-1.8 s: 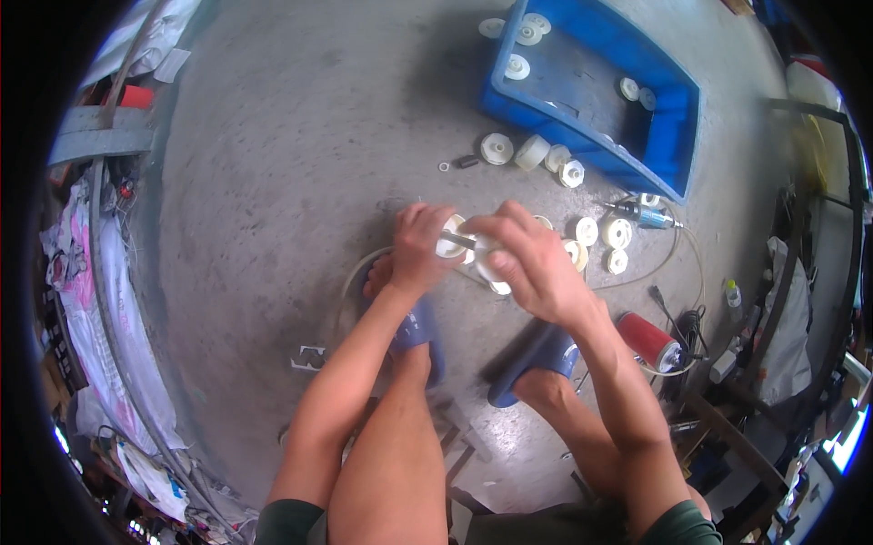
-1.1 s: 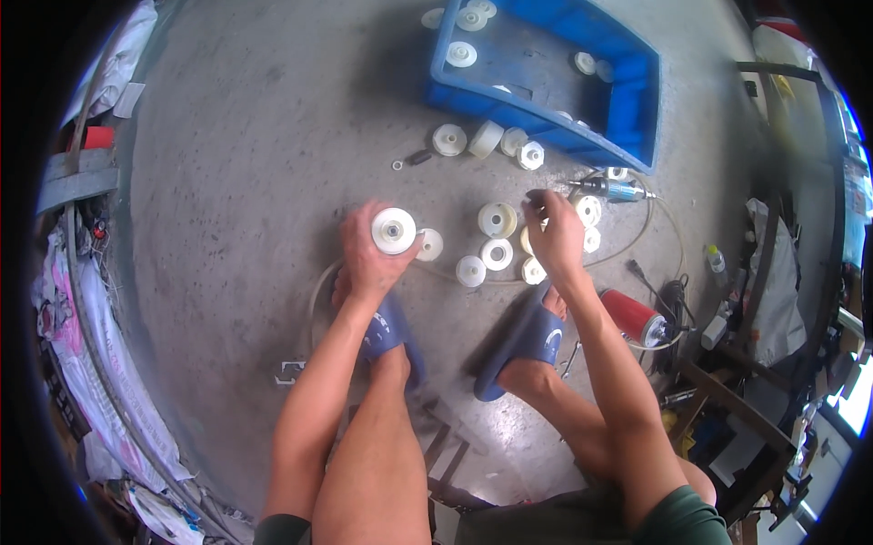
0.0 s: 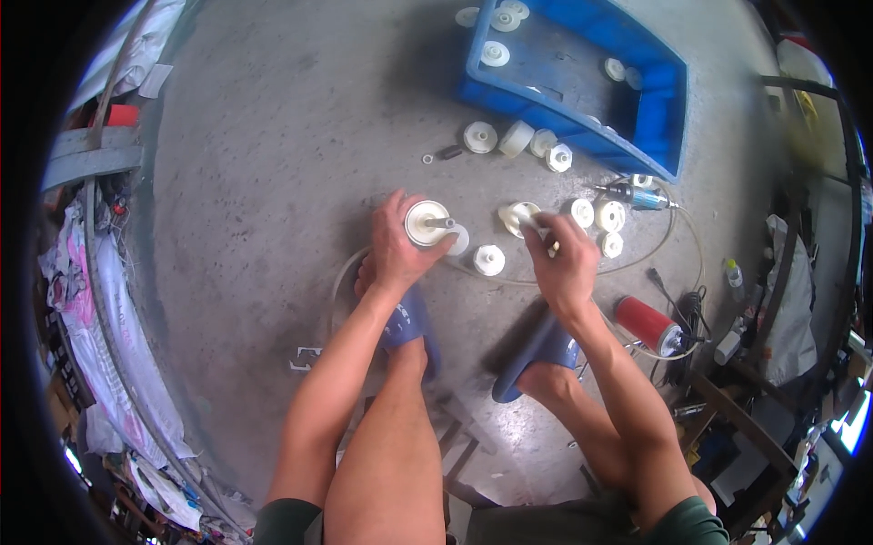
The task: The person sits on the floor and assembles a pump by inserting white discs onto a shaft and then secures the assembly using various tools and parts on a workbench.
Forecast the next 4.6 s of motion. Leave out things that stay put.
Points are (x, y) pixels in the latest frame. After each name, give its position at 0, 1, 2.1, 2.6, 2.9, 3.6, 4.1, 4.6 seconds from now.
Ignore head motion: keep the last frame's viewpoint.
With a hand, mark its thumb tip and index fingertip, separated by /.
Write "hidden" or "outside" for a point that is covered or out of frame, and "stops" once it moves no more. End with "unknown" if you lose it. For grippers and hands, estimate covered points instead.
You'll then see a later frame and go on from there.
metal pump shaft with stacked white discs: (428, 223) (434, 238) (434, 230) (392, 233) (410, 225) (407, 223) (416, 226) (429, 232)
white cup-shaped housing: (524, 217) (448, 234) (432, 229) hidden hidden hidden hidden hidden
white impeller disc: (641, 180) (641, 180) (641, 180) (641, 180) (641, 180) (632, 175) (423, 212) (429, 230)
left hand: (454, 237)/(407, 192) (441, 236)/(423, 204) (456, 243)/(429, 198) (405, 218)/(405, 205) (442, 240)/(405, 201) (438, 236)/(399, 198) (445, 242)/(418, 206) (449, 241)/(424, 201)
right hand: (524, 239)/(532, 227) (454, 268)/(444, 192) (452, 273)/(443, 200) (409, 251)/(430, 193) (557, 166)/(568, 155) (627, 174)/(645, 165) (478, 234)/(454, 203) (448, 231)/(436, 206)

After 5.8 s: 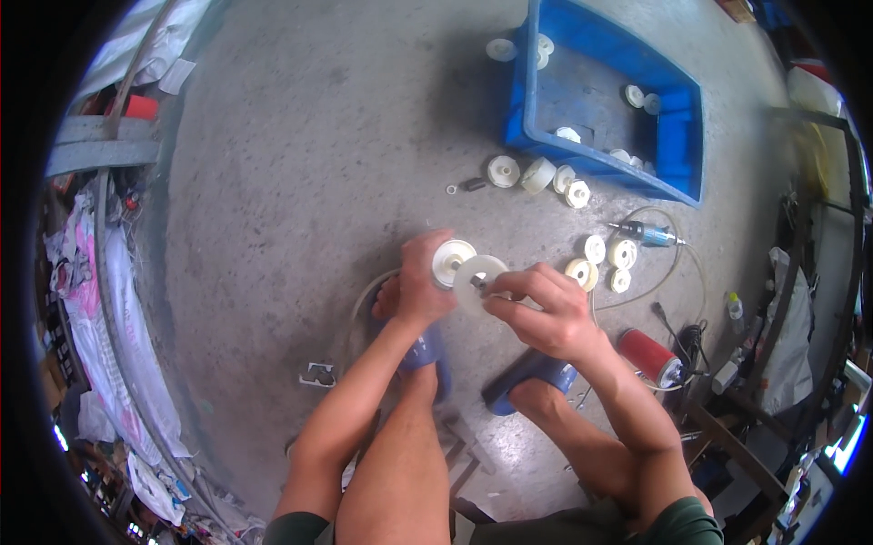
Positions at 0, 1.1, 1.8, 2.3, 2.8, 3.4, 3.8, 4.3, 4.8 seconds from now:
metal pump shaft with stacked white discs: (453, 264) (450, 266) (428, 262) (454, 263) (477, 250) (472, 245) (426, 231) (433, 252) (435, 252)
white cup-shaped housing: (537, 174) (461, 270) (435, 262) (453, 264) (477, 250) (472, 245) hidden hidden hidden
white impeller disc: (619, 155) (619, 155) (619, 155) (617, 138) (499, 217) (509, 233) (472, 221) (436, 251) hidden
left hand: (471, 275)/(451, 234) (465, 269)/(442, 228) (466, 270)/(429, 228) (483, 271)/(458, 229) (491, 266)/(476, 228) (488, 266)/(480, 222) (470, 252)/(447, 217) (467, 267)/(435, 223) (437, 254)/(434, 232)
right hand: (507, 311)/(493, 303) (475, 307)/(474, 235) (464, 273)/(459, 240) (614, 149)/(622, 133) (506, 238)/(508, 201) (526, 263)/(506, 247) (477, 262)/(475, 232) (557, 280)/(589, 255) (568, 274)/(593, 249)

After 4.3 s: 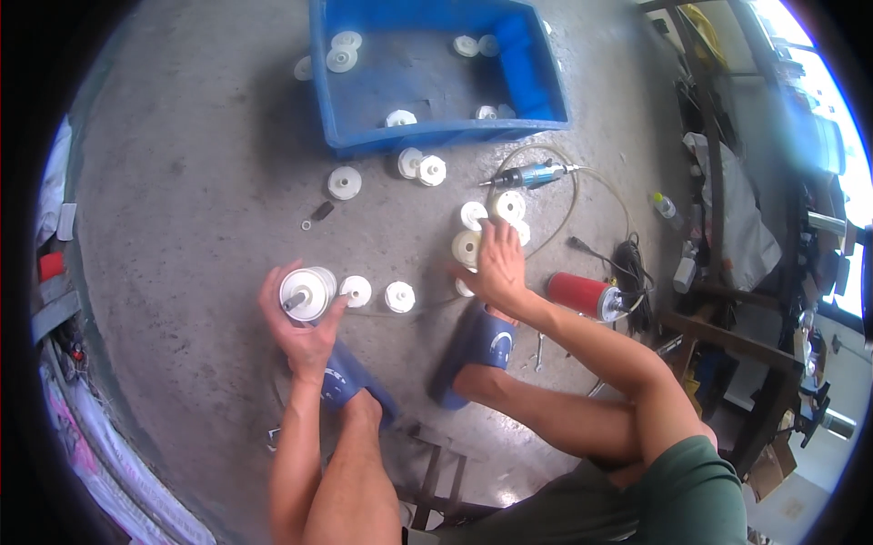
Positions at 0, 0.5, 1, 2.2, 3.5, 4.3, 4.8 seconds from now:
metal pump shaft with stacked white discs: (304, 294) (306, 293) (309, 290) (309, 288) (322, 292) (327, 282) (321, 289)
cream cup-shaped housing: (468, 248) (468, 248) (468, 248) (468, 248) (436, 258) (417, 243) (412, 251)
left hand: (342, 294)/(295, 268) (309, 294)/(298, 275) (308, 297)/(303, 286) (334, 298)/(294, 269) (357, 303)/(300, 265) (359, 288)/(306, 258) (357, 296)/(303, 266)
right hand: (453, 262)/(474, 223) (463, 250)/(479, 216) (529, 203)/(523, 217) (505, 134)/(519, 126) (424, 255)/(435, 221) (436, 241)/(426, 218) (420, 264)/(417, 218)

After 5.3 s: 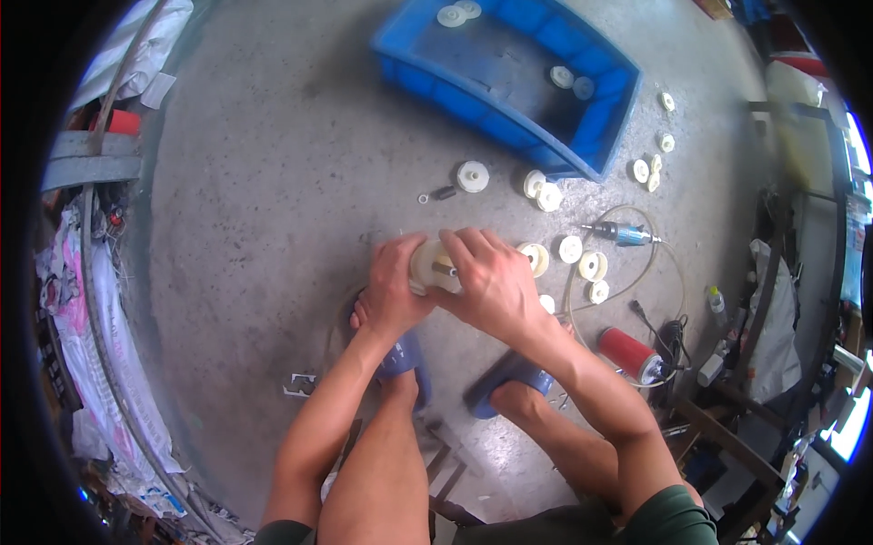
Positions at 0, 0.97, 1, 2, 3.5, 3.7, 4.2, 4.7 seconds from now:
metal pump shaft with stacked white discs: (431, 267) (425, 262) (423, 262) (446, 252) (420, 270) (429, 272) (435, 253) (437, 252)
cream cup-shaped housing: (532, 259) hidden hidden (504, 238) (421, 269) (429, 271) hidden hidden
white impeller disc: (561, 76) (561, 76) (561, 76) (561, 76) (568, 78) (568, 91) (433, 247) (437, 244)
left hand: (444, 278)/(428, 239) (450, 275)/(420, 236) (447, 276)/(418, 237) (455, 273)/(439, 227) (447, 280)/(422, 239) (451, 283)/(419, 235) (456, 266)/(432, 224) (452, 268)/(439, 225)
right hand: (442, 290)/(446, 237) (508, 250)/(502, 228) (505, 253)/(505, 226) (535, 228)/(494, 217) (569, 102)/(561, 72) (558, 95)/(562, 81) (448, 246)/(424, 223) (453, 243)/(425, 219)

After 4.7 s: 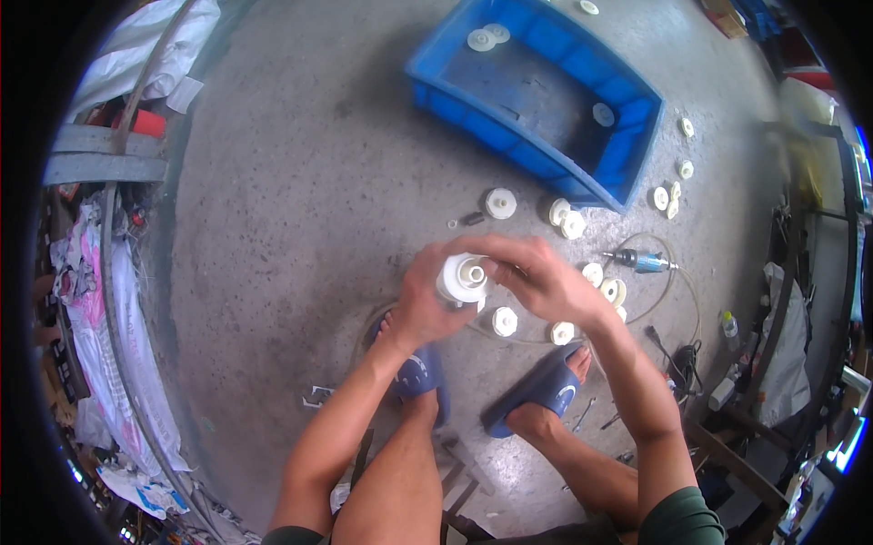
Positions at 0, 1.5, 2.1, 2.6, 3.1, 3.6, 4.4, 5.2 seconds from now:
metal pump shaft with stacked white discs: (464, 279) (436, 290) (474, 308) (445, 302) (457, 302) (479, 276) (470, 304) (441, 298)
white cup-shaped housing: hidden (605, 296) (495, 312) (448, 301) (457, 300) (477, 277) hidden hidden
translucent white disc: (603, 114) (603, 114) (603, 114) (601, 111) (576, 104) (506, 272) (466, 307) (437, 298)
small metal washer: (452, 223) (452, 223) (452, 223) (452, 223) (452, 223) (452, 223) (452, 223) (457, 257)
left hand: (478, 295)/(467, 253) (469, 306)/(434, 258) (489, 315)/(468, 270) (488, 324)/(452, 266) (481, 312)/(457, 267) (499, 294)/(476, 252) (492, 325)/(479, 274) (467, 310)/(445, 263)
right hand: (482, 274)/(456, 250) (593, 302)/(608, 279) (482, 346)/(491, 266) (590, 129)/(597, 110) (578, 116)/(581, 92) (508, 288)/(495, 251) (504, 336)/(476, 324) (456, 225)/(454, 218)

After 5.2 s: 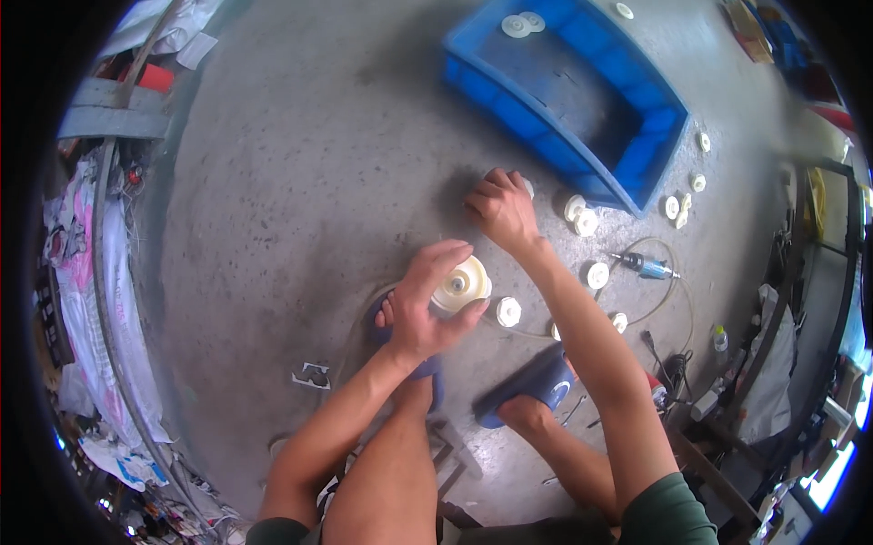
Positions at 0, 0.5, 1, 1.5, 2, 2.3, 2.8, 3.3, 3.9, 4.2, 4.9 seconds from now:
metal pump shaft with stacked white discs: (460, 283) (476, 282) (469, 299) (469, 300) (483, 289) (485, 290) (474, 281) (466, 285) (477, 292) (487, 290) (462, 274)
small metal washer: (476, 242) (485, 276) hidden hidden hidden hidden hidden hidden hidden hidden hidden
dark metal sleeve nut: (488, 205) (488, 205) (488, 205) (489, 208) (522, 283) (497, 306) (479, 302) (463, 300) hidden hidden (458, 276)
left hand: (486, 299)/(468, 248) (503, 294)/(497, 245) (489, 310)/(491, 275) (479, 305)/(488, 286) (497, 303)/(489, 284) (495, 311)/(494, 288) (485, 295)/(489, 272) (485, 293)/(480, 274) (494, 287)/(488, 275) (503, 293)/(503, 272) (453, 311)/(469, 264)
right hand: (472, 209)/(471, 202) (498, 282)/(505, 270) (493, 266)/(503, 259) (493, 221)/(491, 202) (521, 292)/(522, 268) (508, 325)/(506, 304) (496, 312)/(499, 298) (506, 191)/(506, 179) (489, 302)/(494, 286) (483, 314)/(489, 299) (487, 304)/(492, 284)

